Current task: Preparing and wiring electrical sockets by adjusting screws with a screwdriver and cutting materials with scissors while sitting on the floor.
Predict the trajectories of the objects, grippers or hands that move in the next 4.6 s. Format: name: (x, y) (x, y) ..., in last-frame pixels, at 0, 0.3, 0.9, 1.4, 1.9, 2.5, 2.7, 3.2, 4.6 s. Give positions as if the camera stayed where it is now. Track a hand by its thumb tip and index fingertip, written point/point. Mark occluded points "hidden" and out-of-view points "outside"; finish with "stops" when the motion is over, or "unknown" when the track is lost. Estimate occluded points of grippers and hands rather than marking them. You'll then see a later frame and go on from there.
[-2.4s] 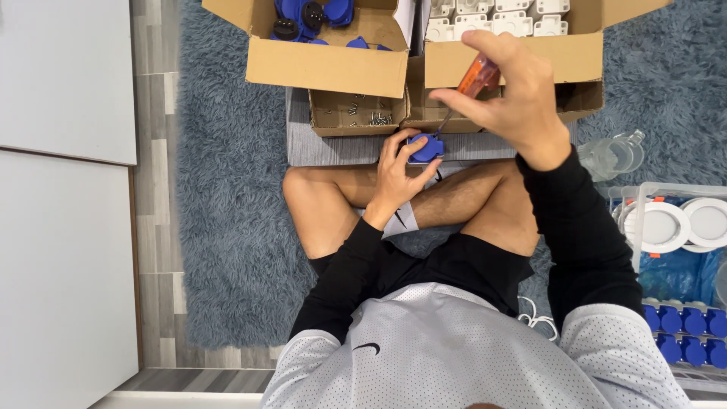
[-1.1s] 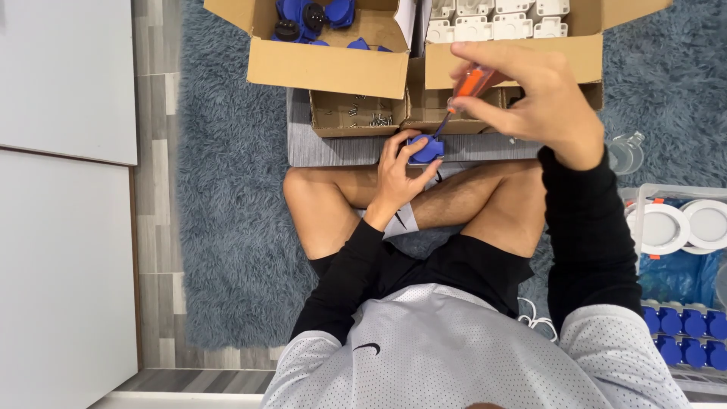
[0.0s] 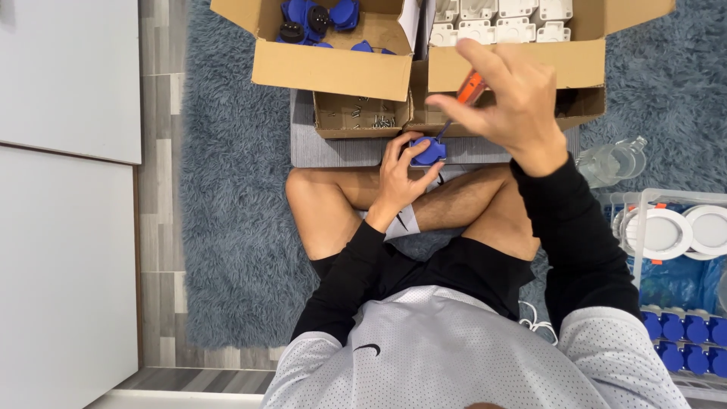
orange-handled screwdriver: (466, 94) (462, 98) (460, 98) (474, 111) (425, 97) (442, 102) (465, 104) (474, 106) (495, 148)
small metal screw: hidden hidden hidden hidden hidden (369, 112) (373, 113) (370, 118) (404, 153)
left hand: (439, 164)/(426, 142) (440, 163)/(426, 141) (440, 162)/(427, 141) (440, 164)/(427, 140) (441, 164)/(427, 141) (406, 144)/(395, 130) (374, 121)/(360, 100) (370, 118)/(371, 112) (408, 150)/(398, 149)
right hand: (429, 89)/(462, 40) (474, 111)/(454, 57) (459, 115)/(451, 60) (460, 112)/(476, 66) (431, 103)/(450, 73) (451, 103)/(474, 78) (489, 102)/(522, 77) (500, 104)/(535, 81) (512, 161)/(552, 131)

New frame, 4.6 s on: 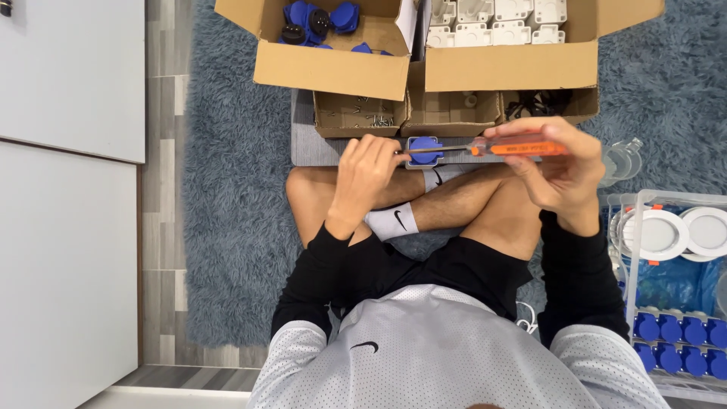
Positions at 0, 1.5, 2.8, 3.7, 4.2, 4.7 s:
orange-handled screwdriver: (491, 148) (500, 134) (477, 125) (479, 125) stops
small metal screw: (401, 152) (438, 157) (435, 159) hidden hidden hidden
left hand: (406, 150)/(396, 149) (438, 164)/(429, 144) stops
right hand: (507, 161)/(545, 130) (508, 143)/(541, 104) (485, 136)/(486, 81) (467, 129)/(479, 82) (485, 137)/(474, 71) (442, 123)/(477, 86)

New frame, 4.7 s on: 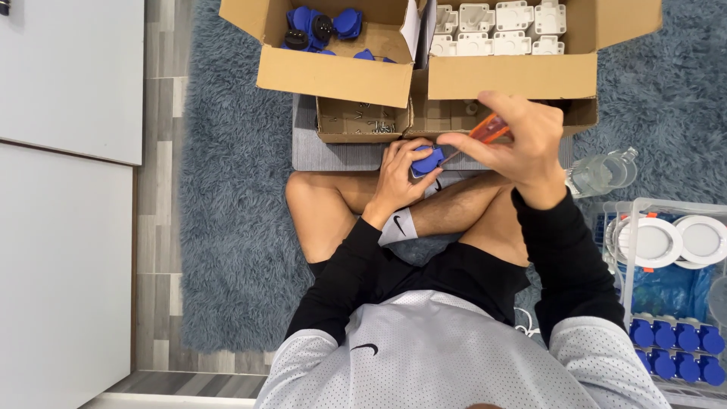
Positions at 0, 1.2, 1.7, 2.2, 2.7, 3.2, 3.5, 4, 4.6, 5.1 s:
orange-handled screwdriver: (483, 134) (473, 138) (471, 140) (466, 145) (478, 152) (420, 122) (418, 119) (423, 120) (458, 120) (469, 123)
left hand: (441, 169)/(433, 150) (440, 169)/(432, 150) (440, 168)/(431, 150) (440, 170)/(430, 150) (440, 169)/(431, 151) (438, 171)/(433, 148) (436, 173)/(434, 152) (417, 159)/(413, 141) (367, 127)/(366, 111) (367, 124)/(368, 122)
right hand: (444, 129)/(478, 93) (480, 147)/(467, 97) (438, 133)/(465, 102) (463, 155)/(457, 120) (467, 149)/(491, 114) (422, 125)/(441, 103) (420, 124)/(438, 103) (425, 122)/(443, 100) (483, 118)/(513, 98) (496, 120)/(528, 100)

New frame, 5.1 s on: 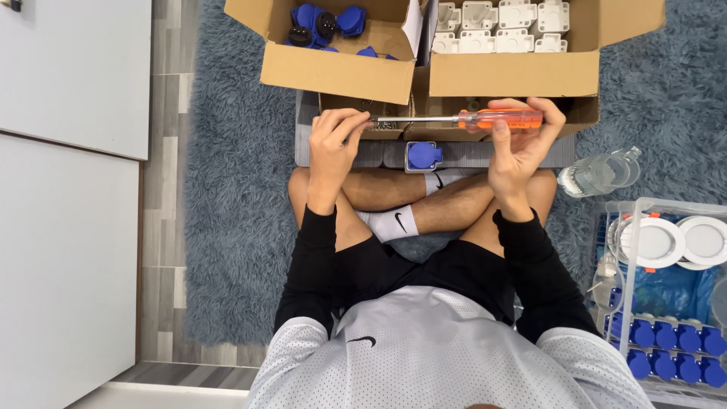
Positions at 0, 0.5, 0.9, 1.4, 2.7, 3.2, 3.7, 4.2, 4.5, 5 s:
orange-handled screwdriver: (471, 119) (477, 124) (484, 132) (483, 146) (376, 151) (390, 145) (402, 133) (417, 127) (419, 132) (420, 140)
small metal screw: (373, 119) (376, 123) (381, 127) (384, 144) hidden hidden hidden hidden hidden hidden
left hand: (369, 120)/(370, 117) (374, 123)/(376, 119) (377, 129)/(383, 121) (381, 140)/(388, 134) (392, 161)/(356, 131) (403, 154)/(379, 123) (419, 145)/(408, 114) (424, 131)/(430, 103) (439, 140)/(438, 112) (424, 132)/(435, 105)
right hand: (498, 117)/(531, 97) (506, 122)/(541, 102) (512, 131)/(548, 113) (508, 148)/(548, 127) (430, 170)/(443, 141) (421, 169)/(433, 142) stops

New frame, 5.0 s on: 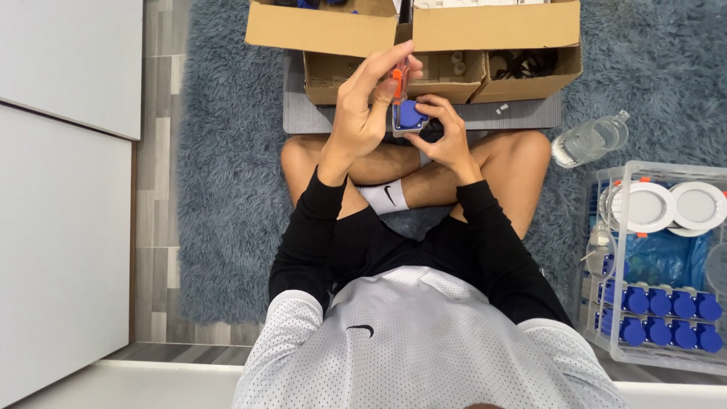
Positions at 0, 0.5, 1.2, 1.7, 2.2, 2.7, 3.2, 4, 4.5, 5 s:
orange-handled screwdriver: (398, 86) (400, 87) (396, 87) (401, 87) (399, 91) (394, 92) (390, 91) (401, 101) (407, 93) (402, 91)
left hand: (401, 80)/(410, 47) (410, 91)/(415, 55) (415, 95)/(407, 56) (405, 89)/(412, 57) (418, 99)/(410, 59) (413, 100)/(406, 58) (409, 96)/(401, 57) (419, 104)/(414, 67) (413, 100)/(424, 68) (410, 99)/(415, 61)
right hand: (406, 135)/(416, 107) (405, 136)/(415, 107) (404, 137)/(415, 107) (404, 136)/(414, 107) (407, 139)/(433, 107) (349, 173)/(345, 166) (350, 176)/(353, 164) (392, 198)/(395, 195) (392, 134)/(405, 115) (392, 133)/(407, 120)

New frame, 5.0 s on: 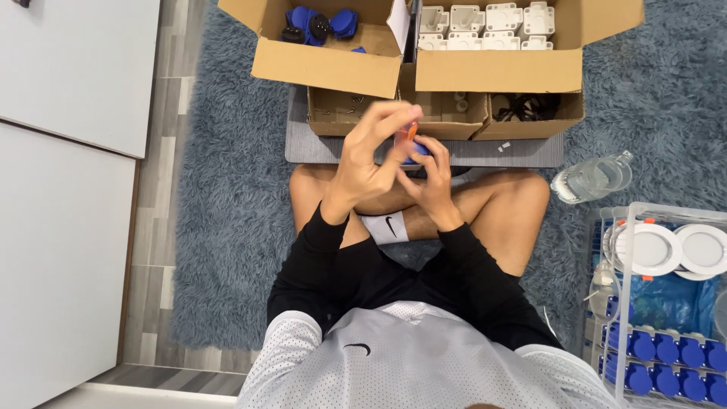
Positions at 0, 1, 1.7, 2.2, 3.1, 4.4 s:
orange-handled screwdriver: (408, 134) (409, 132) (339, 119) (311, 96) (324, 102) (275, 130)
left hand: (415, 142)/(421, 108) (420, 146)/(425, 106) (355, 117)/(324, 81) (325, 99)/(295, 71) (333, 105)/(314, 77) (264, 134)/(199, 134)

